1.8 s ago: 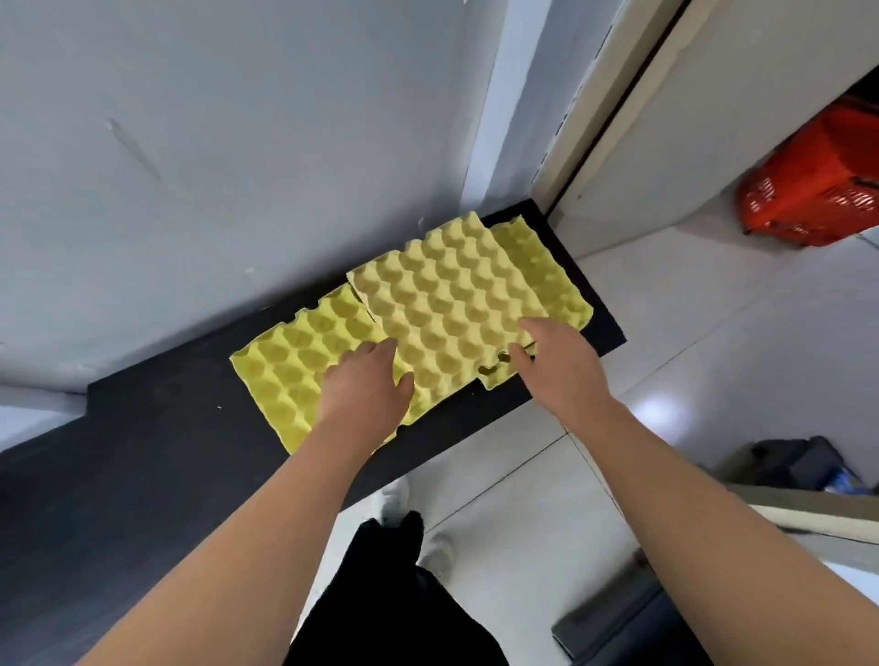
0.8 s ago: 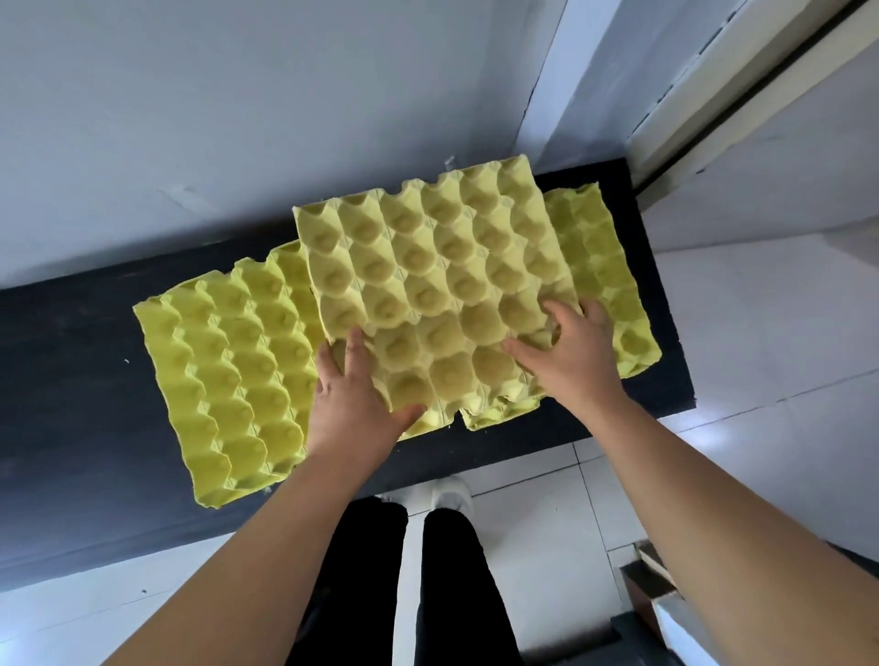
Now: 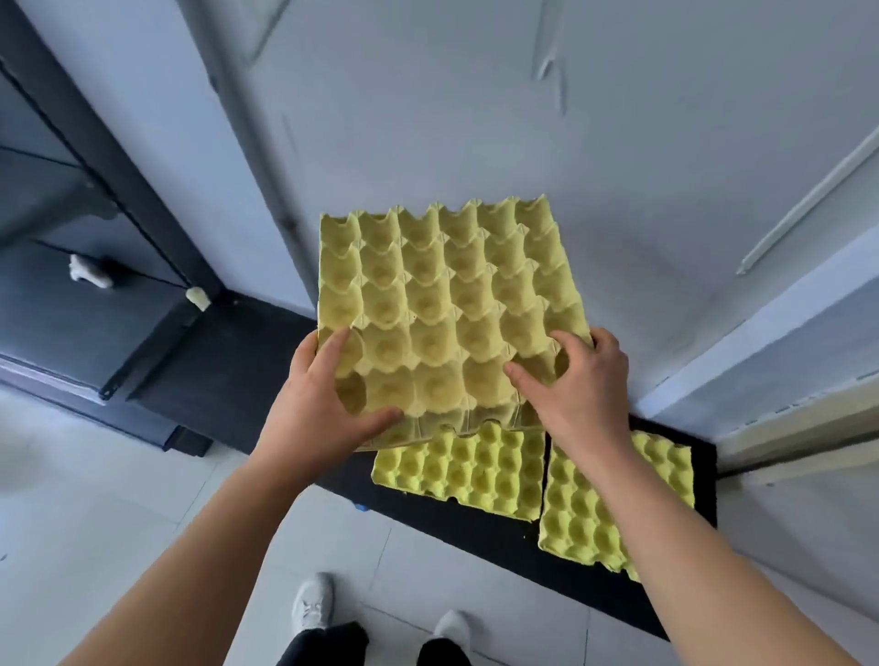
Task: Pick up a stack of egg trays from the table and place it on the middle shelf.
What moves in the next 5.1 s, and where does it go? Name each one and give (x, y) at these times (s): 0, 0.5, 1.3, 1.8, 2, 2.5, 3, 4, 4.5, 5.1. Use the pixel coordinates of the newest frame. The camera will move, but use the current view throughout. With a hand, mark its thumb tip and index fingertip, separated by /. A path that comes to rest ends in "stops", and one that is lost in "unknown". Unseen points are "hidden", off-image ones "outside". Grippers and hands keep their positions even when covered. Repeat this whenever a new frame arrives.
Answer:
pale yellow egg tray stack: (446, 319) outside outside outside outside outside outside stops
bright yellow egg tray stack: (453, 467) (453, 467) (453, 467) (453, 467) (453, 467) (453, 467) (453, 467) (453, 467) (453, 467) (454, 425)
left hand: (403, 414)/(349, 321) outside outside outside outside outside outside (194, 431)/(228, 411) (392, 429)/(403, 408) (416, 462)/(404, 422)
right hand: (505, 362)/(553, 330) (41, 276)/(134, 229) outside outside outside outside outside (244, 510)/(284, 498) (473, 470)/(494, 464) (491, 474)/(516, 462)

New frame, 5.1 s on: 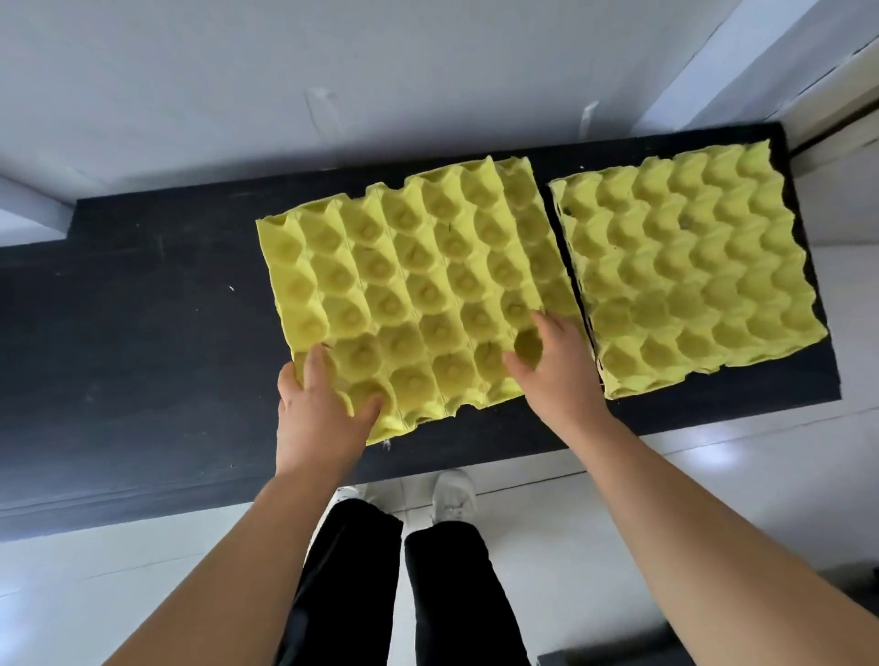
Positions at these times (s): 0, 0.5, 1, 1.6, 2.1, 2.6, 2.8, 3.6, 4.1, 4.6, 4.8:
bright yellow egg tray stack: (405, 295) (398, 268) (60, 237) hidden hidden hidden hidden hidden outside stops
left hand: (379, 395)/(321, 343) (359, 381)/(290, 320) outside unknown
right hand: (506, 348)/(534, 306) (537, 323)/(546, 277) (309, 281)/(333, 173) unknown

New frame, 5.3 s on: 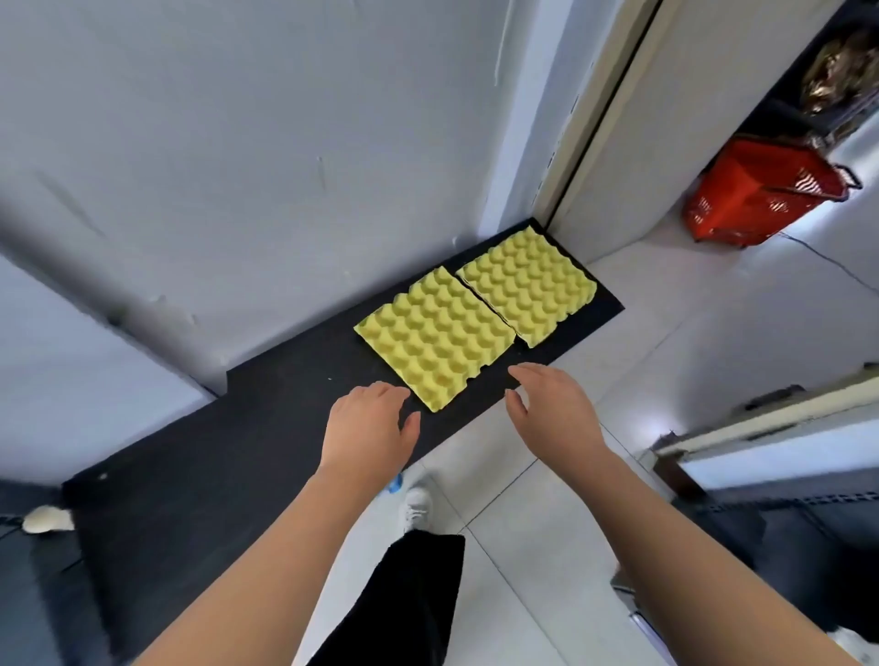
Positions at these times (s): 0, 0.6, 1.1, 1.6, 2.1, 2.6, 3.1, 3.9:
bright yellow egg tray stack: (434, 336) (434, 336) (430, 336) (414, 325) (370, 320) (123, 456) outside outside
left hand: (416, 405)/(407, 394) (439, 355)/(421, 345) (448, 376)/(409, 365) (423, 355)/(376, 352) (368, 345)/(325, 358) outside unknown
right hand: (514, 388)/(516, 378) (505, 311)/(505, 299) (479, 336)/(479, 318) (472, 322)/(467, 305) (443, 274)/(434, 261) (225, 398)/(199, 366) outside outside

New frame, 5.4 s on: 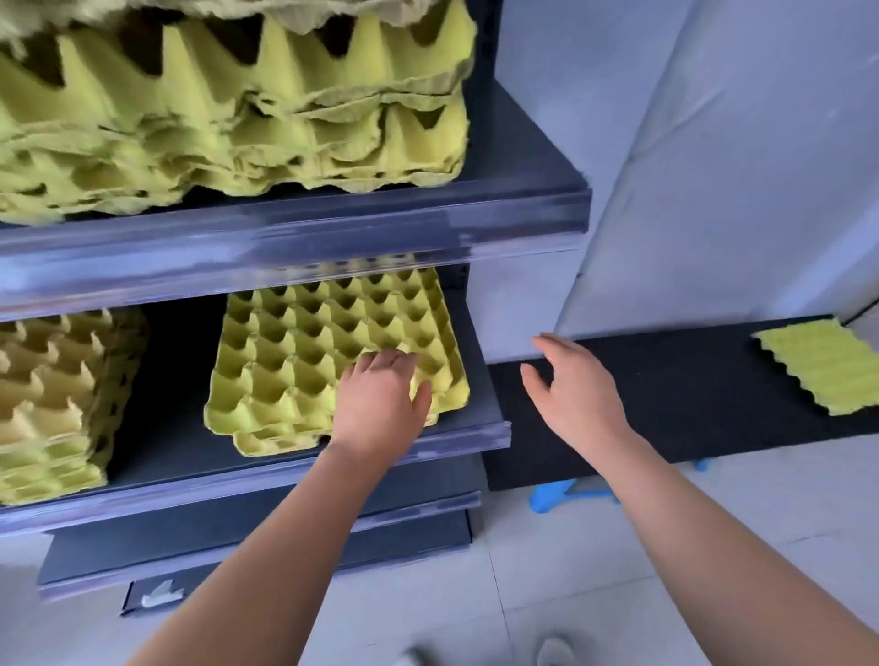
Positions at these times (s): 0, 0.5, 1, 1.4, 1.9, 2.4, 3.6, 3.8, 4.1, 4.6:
yellow egg tray stack with dark spots: (824, 363) (824, 363) (824, 363) (824, 363) (824, 363) (829, 358) (875, 308) outside outside (817, 315)
left hand: (425, 379)/(415, 358) (729, 401)/(717, 385) outside/(871, 335) outside outside (848, 392)/(816, 376) outside/(862, 318) outside outside outside/(839, 364)
right hand: (531, 365)/(539, 354) (851, 410)/(847, 386) outside outside outside outside outside outside outside outside/(849, 273)

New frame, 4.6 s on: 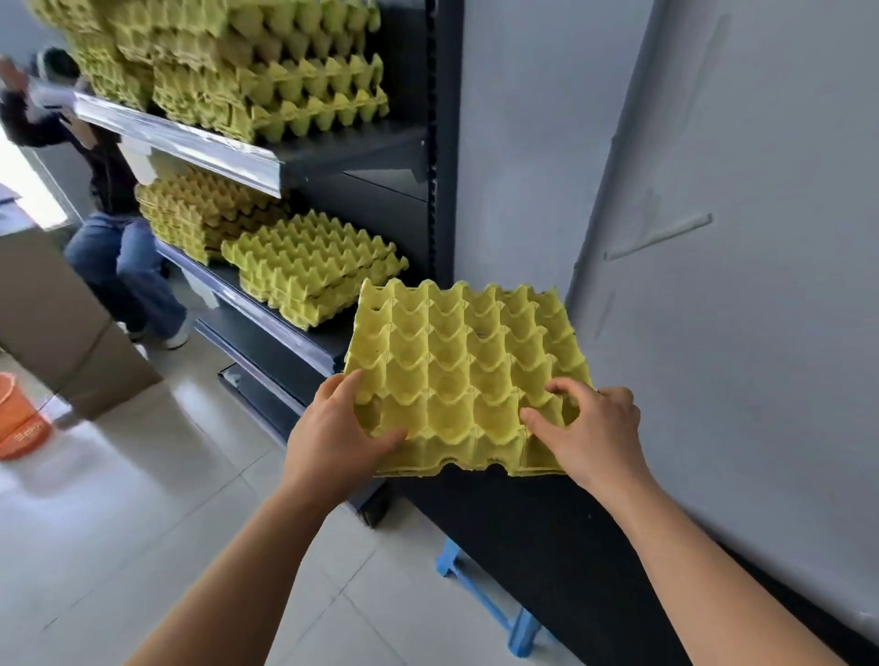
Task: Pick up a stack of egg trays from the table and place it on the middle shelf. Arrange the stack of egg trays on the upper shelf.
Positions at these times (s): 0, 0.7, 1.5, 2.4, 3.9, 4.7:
yellow egg tray stack with dark spots: (464, 378) (321, 285) (303, 255) (324, 267) (326, 280) (326, 280)
tall stack of yellow and beige egg trays: (107, 48) (107, 48) (107, 48) (107, 48) (79, 13) (110, 17)
left hand: (409, 425)/(366, 364) (260, 304)/(233, 274) (226, 249)/(229, 224) (251, 253)/(256, 246) (46, 22)/outside (72, 26)/outside
right hand: (520, 409)/(544, 380) (344, 293)/(364, 278) (282, 253)/(310, 248) (296, 261)/(323, 257) (46, 3)/outside (80, 15)/outside

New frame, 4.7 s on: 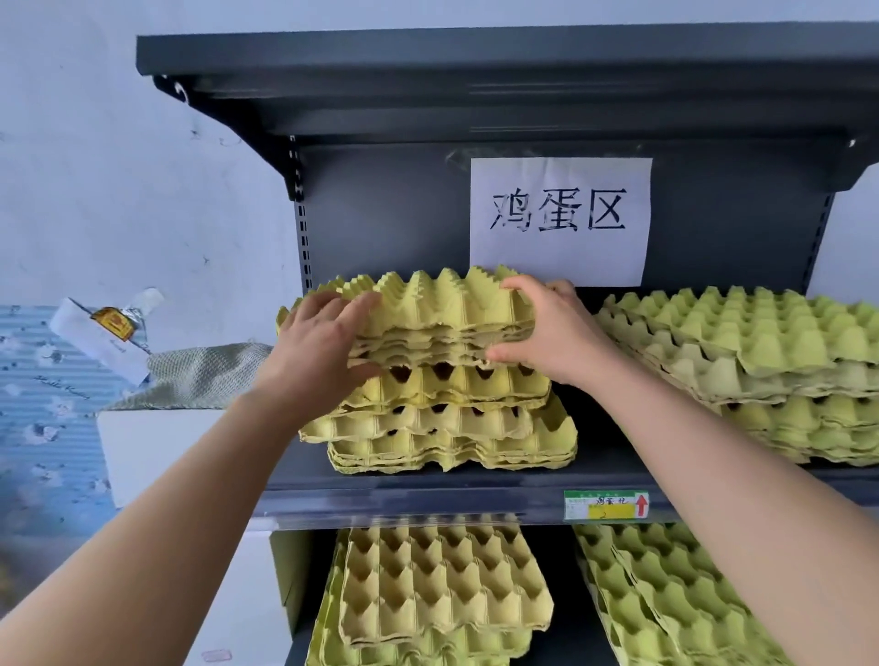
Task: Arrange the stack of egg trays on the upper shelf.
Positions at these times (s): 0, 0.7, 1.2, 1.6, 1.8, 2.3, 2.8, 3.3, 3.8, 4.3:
tall stack of yellow and beige egg trays: (419, 336) (438, 359) (432, 354) (424, 334) (428, 354) (414, 361) (421, 364) (433, 350) (458, 353) (448, 367)
left hand: (385, 366)/(374, 285) (386, 420)/(372, 312) (363, 407)/(366, 307) (353, 400)/(349, 296) (355, 414)/(357, 313) (343, 429)/(340, 332) (342, 459)/(334, 355) (349, 419)/(351, 317) (379, 432)/(375, 331) (392, 392)/(334, 330)
right hand: (485, 352)/(499, 280) (499, 403)/(524, 318) (497, 392)/(525, 319) (492, 372)/(520, 302) (487, 399)/(519, 328) (473, 406)/(500, 338) (490, 445)/(501, 336) (498, 422)/(525, 310) (530, 425)/(546, 317) (542, 333)/(565, 320)

